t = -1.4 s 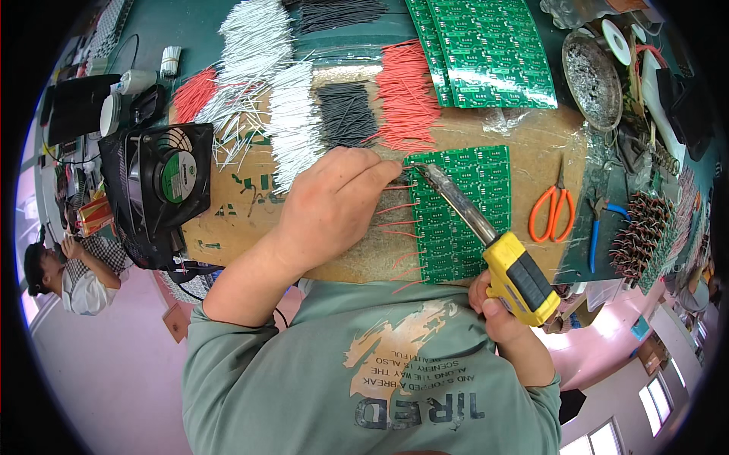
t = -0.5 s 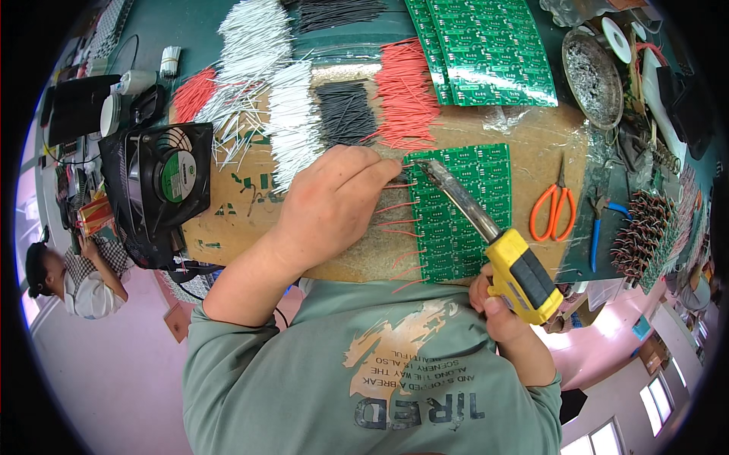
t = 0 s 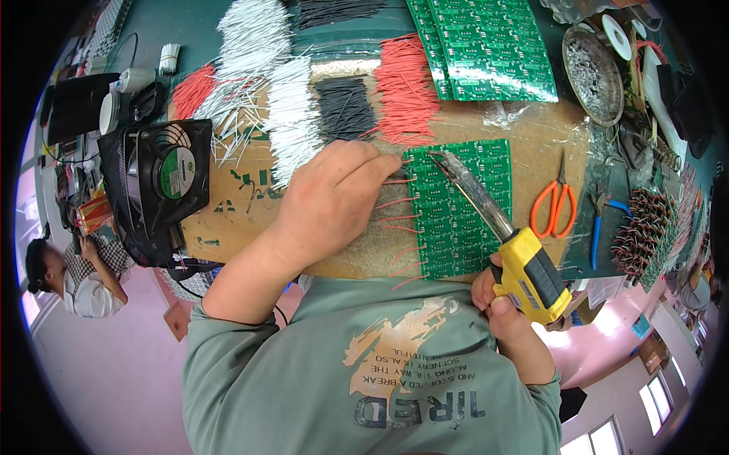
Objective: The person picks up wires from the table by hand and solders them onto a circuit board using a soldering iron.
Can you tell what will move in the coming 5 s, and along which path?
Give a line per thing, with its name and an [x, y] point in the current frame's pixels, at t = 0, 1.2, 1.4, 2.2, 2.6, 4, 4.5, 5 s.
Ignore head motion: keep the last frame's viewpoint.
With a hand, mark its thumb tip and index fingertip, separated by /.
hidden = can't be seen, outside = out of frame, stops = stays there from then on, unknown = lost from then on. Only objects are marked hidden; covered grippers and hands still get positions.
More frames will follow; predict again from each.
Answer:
yellow soldering gun: [523, 255] [511, 274] [510, 273] [610, 266] [640, 242] [513, 278] [522, 282] [521, 292]
small bunch of black wires: hidden [408, 181] [407, 180] [407, 182] [407, 183] hidden [414, 201] [414, 221]
right hand: [486, 306]/[487, 250] [474, 313]/[481, 314] [472, 313]/[479, 313] [569, 304]/[580, 243] [604, 268]/[615, 220] [483, 317]/[485, 302] [497, 322]/[493, 297] [495, 331]/[493, 314]

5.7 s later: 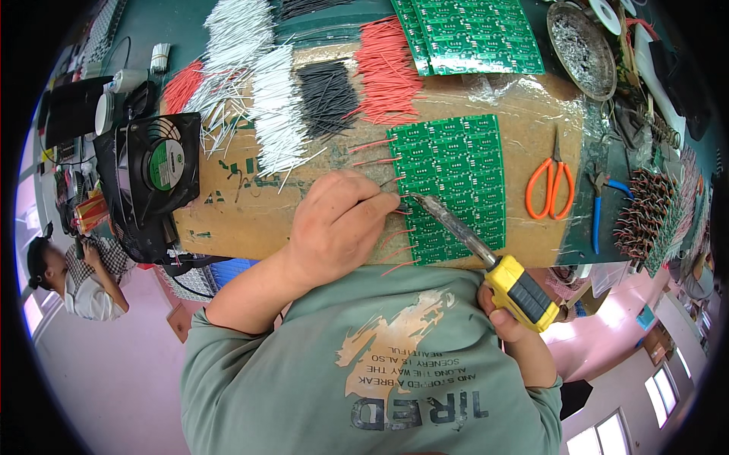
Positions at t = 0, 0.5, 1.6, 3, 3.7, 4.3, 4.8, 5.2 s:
yellow soldering gun: [509, 276] [508, 276] [521, 290] [506, 285] [506, 286] [515, 289] [518, 291] [517, 295]
small bunch of black wires: [403, 199] [403, 199] [399, 215] [406, 214] [406, 214] [407, 215] [407, 216] [404, 229]
left hand: [374, 209]/[394, 196] [374, 210]/[395, 196] [375, 216]/[392, 207] [377, 226]/[399, 212] [378, 229]/[400, 214] [377, 228]/[400, 214] [378, 229]/[400, 213] [378, 239]/[394, 225]
right hand: [477, 315]/[484, 311] [475, 315]/[483, 312] [493, 325]/[494, 314] [475, 321]/[484, 317] [475, 322]/[484, 318] [489, 323]/[490, 316] [491, 326]/[494, 316] [489, 330]/[495, 320]

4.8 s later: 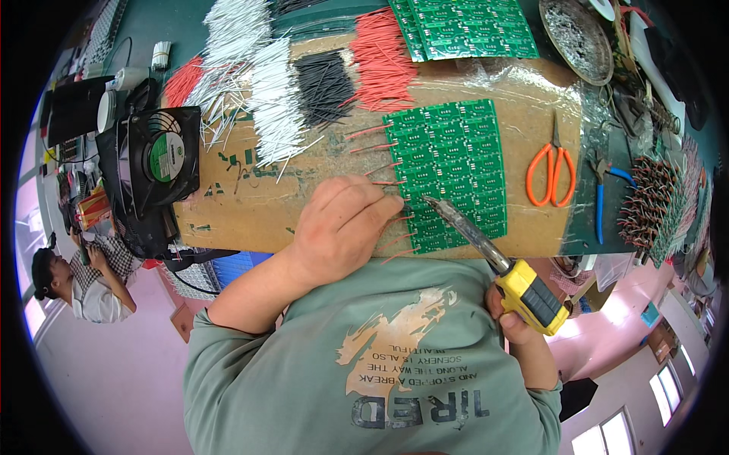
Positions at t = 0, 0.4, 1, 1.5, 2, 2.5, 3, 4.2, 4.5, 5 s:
yellow soldering gun: [522, 282] [521, 287] [510, 288] [508, 287] [516, 289] [521, 292] [512, 296] [535, 289] [659, 285] [622, 220]
small bunch of black wires: [406, 204] [403, 217] [408, 216] [407, 217] [407, 216] [407, 224] [412, 232] stops
left hand: [377, 218]/[398, 200] [377, 228]/[393, 212] [373, 231]/[401, 217] [375, 231]/[400, 216] [374, 231]/[399, 216] [379, 232]/[400, 222] [386, 242]/[404, 235] [384, 240]/[405, 233] stops
right hand: [495, 318]/[497, 308] [493, 322]/[499, 313] [483, 320]/[492, 317] [480, 320]/[489, 316] [489, 321]/[493, 315] [491, 327]/[497, 321] [485, 329]/[494, 323] [512, 321]/[508, 302] [623, 291]/[638, 231] [589, 265]/[589, 202]

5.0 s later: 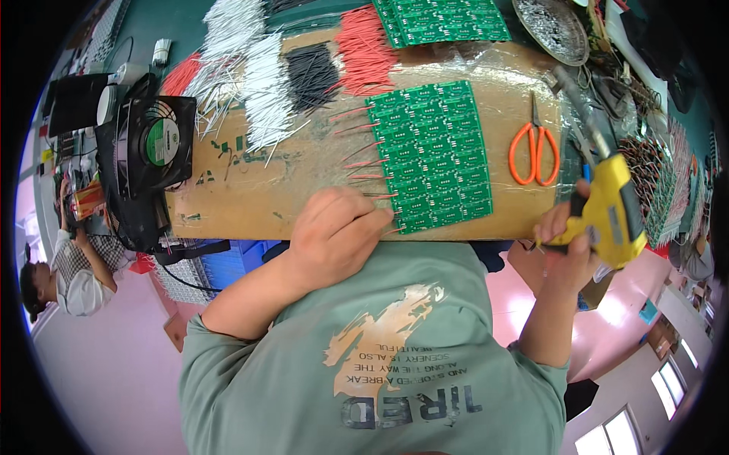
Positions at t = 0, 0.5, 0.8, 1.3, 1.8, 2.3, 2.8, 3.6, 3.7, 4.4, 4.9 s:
yellow soldering gun: [609, 191] [506, 287] [503, 294] [500, 294] [498, 292] [508, 291] [540, 271] [567, 207] stops
left hand: [371, 221]/[387, 213] [378, 237]/[393, 228] [376, 235]/[393, 226] [375, 235]/[393, 227] [375, 237]/[393, 229] [373, 238]/[393, 228] [349, 223]/[360, 214] [260, 97]/[260, 84] [251, 105]/[250, 93] [261, 135]/[257, 130] [260, 145]/[257, 138]
right hand: [581, 237]/[575, 179] [481, 326]/[489, 315] [479, 328]/[483, 309] [476, 328]/[478, 301] [475, 325]/[479, 300] [482, 322]/[487, 314] [513, 312]/[507, 264] [550, 252]/[531, 199] stops

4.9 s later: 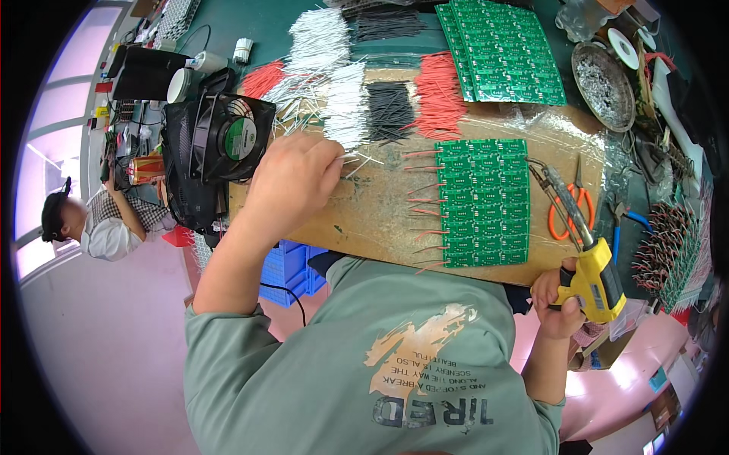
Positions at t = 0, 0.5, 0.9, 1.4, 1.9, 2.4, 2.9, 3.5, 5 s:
yellow soldering gun: [595, 264] [593, 264] [594, 263] [594, 265] [589, 266] [523, 262] [528, 253] [526, 249] [527, 270]
small bunch of white wires: [349, 158] [360, 175] [358, 153] [372, 154] [387, 156] [435, 159] [437, 162] [437, 161] [438, 178]
left hand: [333, 163]/[331, 156] [341, 181]/[345, 172] [347, 156]/[348, 146] [327, 184]/[327, 174] [354, 162]/[364, 152] [420, 163]/[431, 151] [420, 163]/[432, 152] [420, 165]/[432, 151] [415, 184]/[431, 167]
right hand: [570, 305]/[563, 253] [570, 305]/[562, 254] [569, 305]/[560, 253] [569, 306]/[560, 253] [564, 308]/[557, 253] [488, 303]/[492, 299] [493, 292]/[494, 292] [493, 291]/[493, 283] [490, 316]/[497, 271]

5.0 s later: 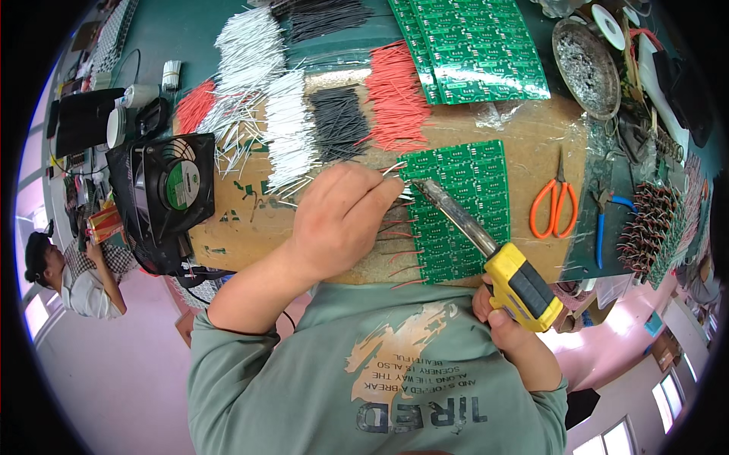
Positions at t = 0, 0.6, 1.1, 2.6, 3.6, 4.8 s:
yellow soldering gun: [510, 268] [508, 266] [520, 269] [513, 289] [507, 284] [516, 296]
small bunch of white wires: [406, 193] [406, 191] [406, 192] [410, 215] [406, 211] [411, 226]
left hand: [380, 203]/[396, 184] [380, 201]/[397, 183] [380, 200]/[398, 182] [379, 222]/[403, 206] [383, 213]/[402, 199] [382, 232]/[406, 217]
right hand: [477, 321]/[479, 271] [477, 311]/[478, 295] [488, 320]/[482, 273] [481, 333]/[486, 318] [473, 326]/[486, 323] [489, 334]/[493, 328]

